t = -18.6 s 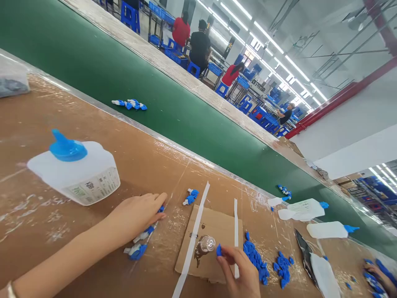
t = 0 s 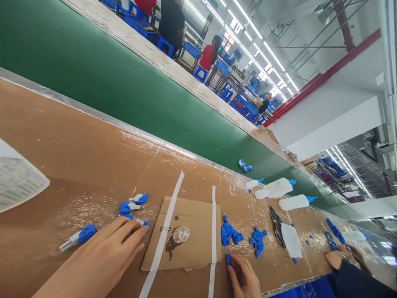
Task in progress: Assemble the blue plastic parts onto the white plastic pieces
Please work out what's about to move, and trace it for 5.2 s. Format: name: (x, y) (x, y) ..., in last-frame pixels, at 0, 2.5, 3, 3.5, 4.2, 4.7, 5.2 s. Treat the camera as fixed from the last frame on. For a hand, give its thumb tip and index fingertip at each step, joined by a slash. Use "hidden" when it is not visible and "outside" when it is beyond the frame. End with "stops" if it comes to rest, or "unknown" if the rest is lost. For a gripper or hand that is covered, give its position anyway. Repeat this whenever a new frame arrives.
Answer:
blue and white plastic piece: (127, 217) (127, 217) (127, 217) (136, 227) (155, 246) (173, 257) (135, 250)
right hand: (228, 266)/(227, 257) (237, 246)/(238, 241) unknown

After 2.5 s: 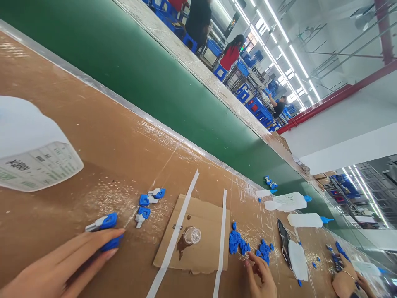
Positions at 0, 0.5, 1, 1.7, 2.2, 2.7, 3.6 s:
blue and white plastic piece: (142, 216) (142, 216) (152, 227) (171, 250) (188, 265) (149, 248) hidden
blue and white plastic piece: (146, 199) (146, 199) (146, 199) (146, 199) (146, 199) (146, 199) (150, 210)

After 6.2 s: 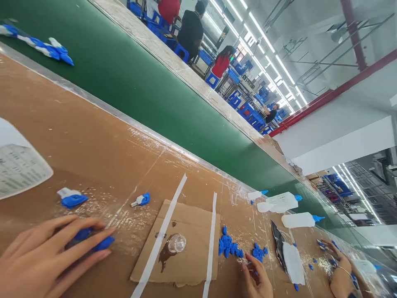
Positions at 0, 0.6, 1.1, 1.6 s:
blue and white plastic piece: (141, 200) (145, 197) (145, 236) (129, 243)

